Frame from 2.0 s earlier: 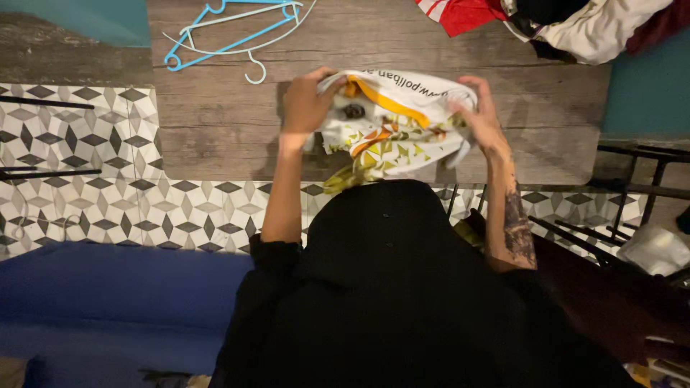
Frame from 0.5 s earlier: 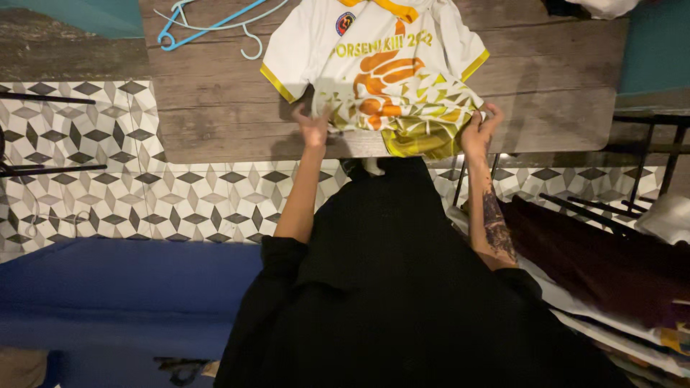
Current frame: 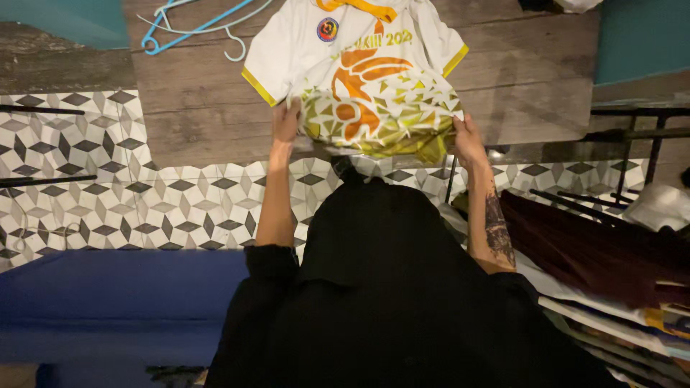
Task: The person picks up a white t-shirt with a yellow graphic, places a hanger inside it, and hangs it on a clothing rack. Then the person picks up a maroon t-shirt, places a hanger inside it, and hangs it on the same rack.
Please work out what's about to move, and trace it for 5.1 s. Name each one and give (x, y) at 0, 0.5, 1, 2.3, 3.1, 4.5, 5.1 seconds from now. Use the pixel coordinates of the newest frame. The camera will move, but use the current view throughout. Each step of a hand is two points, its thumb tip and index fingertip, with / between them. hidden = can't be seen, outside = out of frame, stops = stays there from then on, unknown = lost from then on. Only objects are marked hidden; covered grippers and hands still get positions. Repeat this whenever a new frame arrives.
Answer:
white t-shirt with yellow and orange graphic: (367, 78) (367, 82) (361, 82) (349, 73) (348, 78) (350, 69) (356, 74)
left hand: (301, 104)/(303, 106) (316, 134)/(306, 129) (295, 141)/(286, 139) (277, 62)/(251, 50) (308, 63)/(286, 33) (281, 75)/(257, 54) (242, 58)/(237, 66)
right hand: (452, 122)/(448, 122) (453, 138)/(458, 131) (441, 158)/(459, 138) (378, 101)/(400, 63) (410, 11)/(416, 7) outside (377, 75)/(401, 54)

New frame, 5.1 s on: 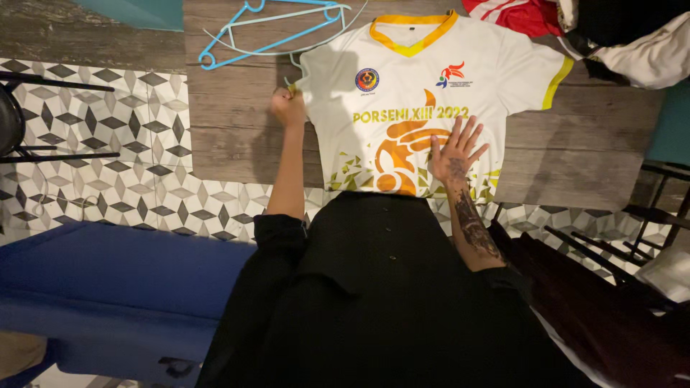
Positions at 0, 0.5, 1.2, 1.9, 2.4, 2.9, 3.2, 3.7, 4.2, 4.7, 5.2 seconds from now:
pale blue plastic hanger: hidden hidden hidden hidden outside (432, 18) (442, 58) (401, 142) stops
left hand: (295, 88)/(289, 96) (327, 100)/(290, 83) (277, 80)/(250, 68) (337, 105)/(321, 81) (333, 105)/(317, 81) (331, 108)/(316, 82) (335, 109)/(319, 82) (321, 114)/(313, 88) (337, 161)/(316, 137) (344, 162)/(318, 139) (350, 170)/(318, 145)
right hand: (433, 137)/(462, 117) (430, 137)/(459, 117) (431, 139)/(460, 120) (448, 87)/(468, 62) outside unknown

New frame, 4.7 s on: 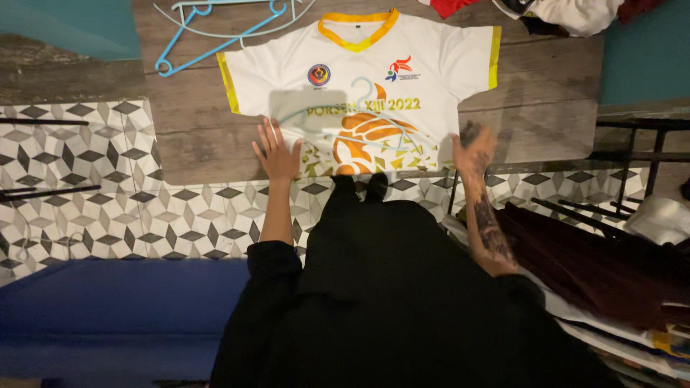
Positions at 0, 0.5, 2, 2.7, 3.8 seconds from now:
pale blue plastic hanger: (359, 121) (359, 121) (355, 128) (348, 133) (389, 30)
left hand: (301, 140)/(272, 121) (307, 146)/(271, 126) (265, 87)/(240, 70) (266, 89)/(239, 73) (362, 68)/(365, 53)
right hand: (453, 137)/(478, 126) (432, 89)/(458, 52) (366, 124)/(374, 112) (354, 122)/(355, 118) (413, 22)/(413, 19)

